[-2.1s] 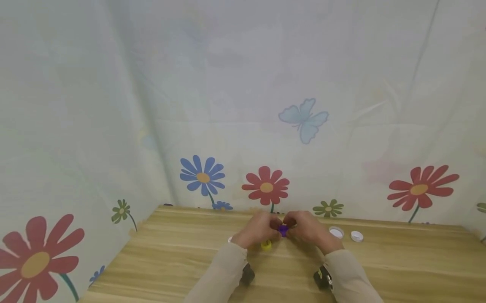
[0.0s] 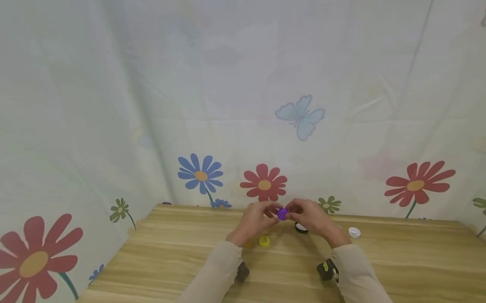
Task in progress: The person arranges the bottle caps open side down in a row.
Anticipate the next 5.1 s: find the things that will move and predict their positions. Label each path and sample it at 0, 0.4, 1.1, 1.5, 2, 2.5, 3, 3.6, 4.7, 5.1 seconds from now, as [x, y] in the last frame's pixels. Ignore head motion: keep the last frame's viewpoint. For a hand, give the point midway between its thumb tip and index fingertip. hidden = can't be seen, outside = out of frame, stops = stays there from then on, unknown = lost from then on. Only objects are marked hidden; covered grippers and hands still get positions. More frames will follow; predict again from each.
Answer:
purple bottle cap: [283, 215] [282, 214] [282, 216] [282, 217] [282, 221] [281, 228] [281, 233] [281, 237] stops
left hand: [276, 212] [276, 213] [276, 215] [276, 215] [276, 219] [275, 227] [275, 232] stops
right hand: [280, 212] [280, 211] [279, 215] [278, 216] [278, 220] [278, 227] [278, 232] [280, 236] [278, 239] [281, 233]

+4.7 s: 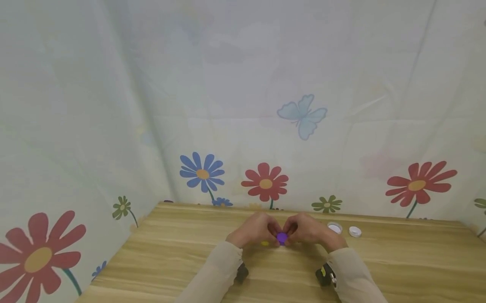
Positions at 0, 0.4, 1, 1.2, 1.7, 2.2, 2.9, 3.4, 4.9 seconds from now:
black bottle cap: [302, 227] [302, 227] [302, 227] [302, 227] [302, 227] [304, 225] [303, 224] [302, 224] [301, 216]
left hand: [275, 237] [277, 234] [287, 219] [292, 219] [296, 218] [299, 219] [293, 222] [293, 222] [290, 216]
right hand: [279, 238] [281, 231] [289, 219] [294, 218] [300, 216] [300, 220] [299, 223] [298, 222] [297, 216]

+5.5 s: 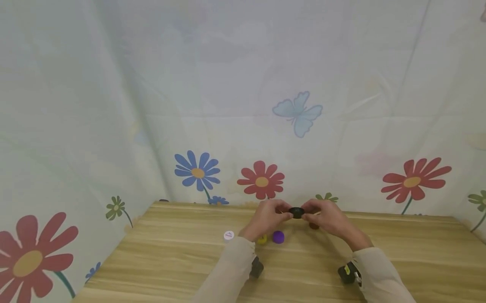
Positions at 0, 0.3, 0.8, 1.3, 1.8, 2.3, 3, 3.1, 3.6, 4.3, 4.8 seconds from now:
black bottle cap: [296, 213] [296, 212] [297, 211] [297, 212] [298, 214] [299, 218] [299, 225] [299, 226] [298, 229] [298, 234] [298, 236]
left hand: [287, 211] [286, 210] [288, 210] [289, 211] [291, 214] [291, 216] [291, 224] [291, 225] [290, 229] [290, 233] [290, 234]
right hand: [295, 213] [295, 212] [296, 209] [295, 212] [295, 214] [295, 217] [295, 224] [295, 225] [294, 229] [294, 234] [295, 236]

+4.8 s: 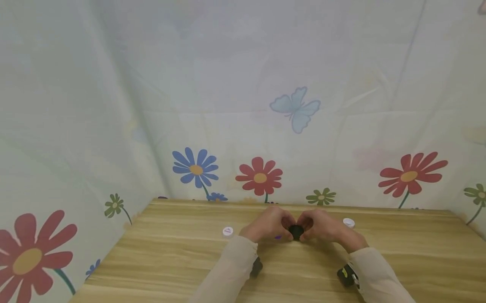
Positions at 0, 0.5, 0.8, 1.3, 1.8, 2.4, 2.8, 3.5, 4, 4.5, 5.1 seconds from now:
brown bottle cap: [312, 220] [312, 220] [312, 220] [312, 220] [312, 220] [312, 220] [312, 220] [312, 218] [311, 216] [312, 209] [312, 207]
left hand: [288, 230] [287, 230] [288, 230] [289, 223] [293, 215] [299, 210] [301, 212] [301, 215] [301, 215] [303, 209] [304, 207]
right hand: [293, 231] [293, 232] [293, 232] [296, 224] [301, 215] [306, 210] [307, 213] [307, 216] [305, 215] [305, 208] [306, 207]

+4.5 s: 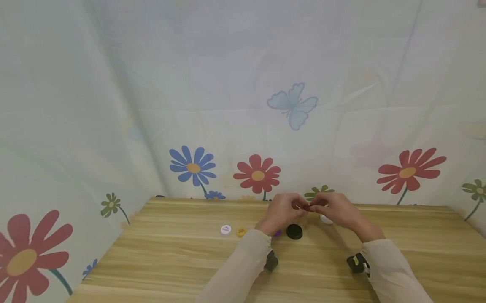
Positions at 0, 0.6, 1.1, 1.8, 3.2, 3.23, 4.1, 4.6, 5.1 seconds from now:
brown bottle cap: [310, 207] [310, 205] [311, 205] [311, 206] [310, 219] [310, 220] [312, 227] stops
left hand: [301, 207] [302, 204] [304, 204] [305, 206] [304, 219] [304, 219] [304, 227] stops
right hand: [304, 206] [304, 205] [306, 202] [305, 207] [306, 220] [306, 220] [307, 227] stops

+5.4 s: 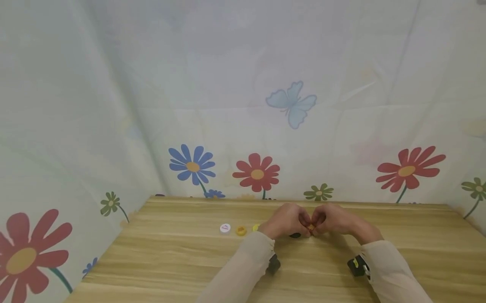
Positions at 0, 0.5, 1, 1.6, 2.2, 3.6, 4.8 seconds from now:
large white bottle cap: [326, 218] [326, 218] [326, 218] [326, 218] [326, 217] [323, 207] [323, 207]
left hand: [304, 228] [306, 219] [311, 210] [314, 210] [314, 212] [314, 206] [314, 205]
right hand: [306, 228] [309, 217] [316, 208] [320, 210] [322, 215] [320, 207] [321, 203]

